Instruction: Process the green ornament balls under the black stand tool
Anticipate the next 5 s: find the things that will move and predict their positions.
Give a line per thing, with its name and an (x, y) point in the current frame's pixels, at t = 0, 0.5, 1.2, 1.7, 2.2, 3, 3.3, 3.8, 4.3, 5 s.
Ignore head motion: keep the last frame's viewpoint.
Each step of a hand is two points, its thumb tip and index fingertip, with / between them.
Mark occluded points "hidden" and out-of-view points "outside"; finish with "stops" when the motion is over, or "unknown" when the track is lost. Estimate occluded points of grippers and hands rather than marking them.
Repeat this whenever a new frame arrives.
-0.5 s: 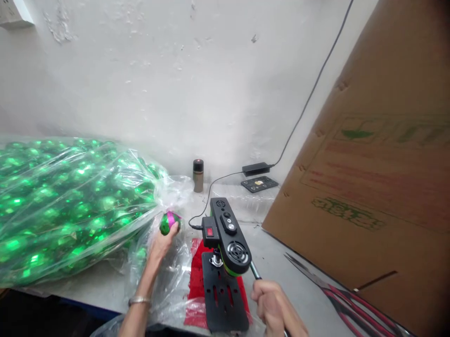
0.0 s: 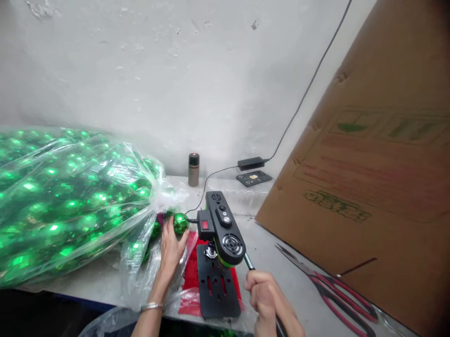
green faceted ornament ball: (179, 225) (182, 231) (192, 259) (206, 272) (218, 279) (218, 280) (210, 277) (203, 271) (216, 275) (217, 278)
black-grip drill press lever: hidden (262, 293) (265, 296) (273, 290) (272, 290) (272, 290) (274, 291) (272, 289) (275, 292) (272, 294)
left hand: (183, 231)/(175, 218) (186, 236)/(179, 223) (191, 261)/(183, 243) (209, 284)/(196, 254) (224, 289)/(210, 257) (225, 291)/(209, 259) (214, 282)/(199, 260) (204, 272)/(194, 256) (221, 284)/(204, 257) (223, 294)/(213, 257)

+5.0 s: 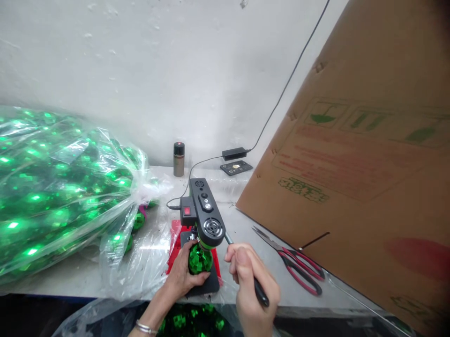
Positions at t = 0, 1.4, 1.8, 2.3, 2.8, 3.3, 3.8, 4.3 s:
right hand: (241, 250)/(230, 274) (239, 257)/(226, 276) (238, 259)/(226, 281) (240, 259)/(224, 280) (238, 262)/(226, 284) (237, 263)/(226, 284) (237, 263)/(223, 283) (239, 263)/(229, 288)

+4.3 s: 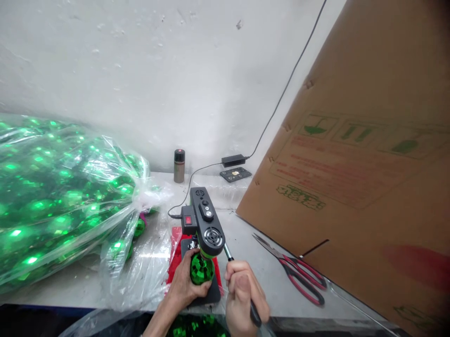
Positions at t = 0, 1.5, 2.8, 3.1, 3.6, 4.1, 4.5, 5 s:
green faceted ornament ball: (139, 227) (139, 227) (181, 268) (193, 274) (177, 267) (195, 266) (201, 270) (202, 271)
black-grip drill press lever: (242, 284) (241, 280) (245, 277) (245, 278) (246, 277) (246, 277) (248, 275) (246, 281)
left hand: (204, 282)/(199, 251) (183, 304)/(190, 290) (181, 266)/(175, 253) (195, 283)/(185, 255) (174, 261)/(177, 257) (198, 278)/(187, 251) (202, 278)/(192, 251) (208, 283)/(198, 253)
right hand: (239, 271)/(229, 298) (238, 262)/(227, 286) (239, 258)/(230, 287) (239, 261)/(230, 287) (238, 255)/(232, 287) (241, 257)/(231, 284) (239, 253)/(233, 284) (241, 263)/(230, 285)

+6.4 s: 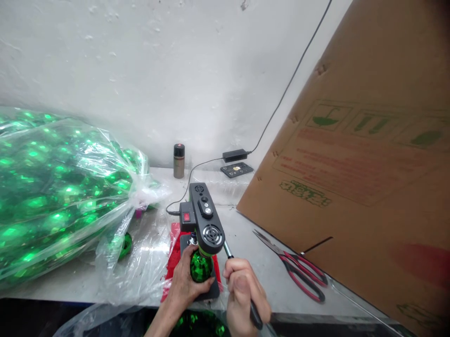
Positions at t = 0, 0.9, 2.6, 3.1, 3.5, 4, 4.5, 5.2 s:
green faceted ornament ball: (123, 245) (123, 245) (123, 245) (125, 244) (135, 248) (139, 243) (169, 251) (183, 255)
black-grip drill press lever: (243, 283) (241, 283) (243, 283) (241, 281) (241, 280) (242, 281) (247, 275) (247, 274)
right hand: (239, 272)/(225, 293) (236, 275)/(224, 295) (238, 264)/(228, 291) (237, 266)/(226, 291) (237, 265)/(227, 290) (237, 263)/(227, 287) (239, 249)/(233, 282) (239, 250)/(230, 282)

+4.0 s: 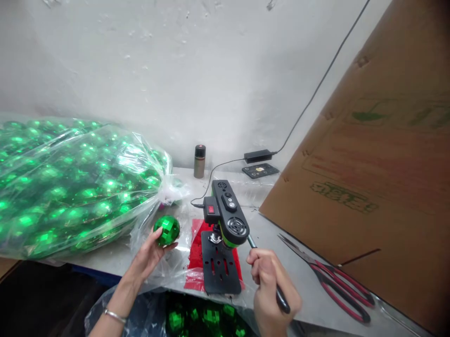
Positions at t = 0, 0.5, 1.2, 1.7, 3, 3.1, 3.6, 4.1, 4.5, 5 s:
green faceted ornament ball: (167, 231) (193, 242) (207, 247) (215, 255) (219, 256) (223, 258) (222, 260) (224, 262) (223, 262) (221, 256)
black-grip drill press lever: (268, 273) (274, 265) stops
left hand: (164, 225)/(167, 223) (186, 234)/(196, 237) (210, 254)/(196, 235) (221, 268)/(204, 242) (220, 268)/(207, 242) (225, 271)/(210, 243) (227, 275)/(211, 245) stops
right hand: (263, 256)/(252, 278) (266, 240)/(259, 273) (266, 242)/(256, 271) (265, 241)/(257, 270) (265, 246)/(257, 273) (264, 246)/(257, 272) (265, 247)/(256, 273) (266, 245)/(256, 272) (269, 240)/(259, 271) (269, 241)/(259, 273)

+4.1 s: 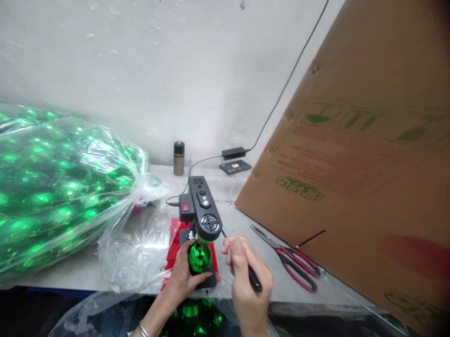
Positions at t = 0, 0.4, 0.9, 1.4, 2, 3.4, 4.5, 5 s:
black-grip drill press lever: (242, 259) (242, 258) (242, 257) (243, 260) (239, 267) (237, 269) hidden hidden
left hand: (204, 270)/(191, 242) (205, 272)/(191, 243) (204, 269)/(192, 240) (204, 278)/(194, 246) (204, 277)/(194, 245) (204, 273)/(195, 242) (160, 223)/(158, 216) (168, 193)/(165, 190)
right hand: (235, 240)/(226, 266) (237, 235)/(228, 266) (237, 236)/(229, 267) (239, 239)/(227, 267) (237, 257)/(224, 280) (236, 261)/(224, 283) unknown

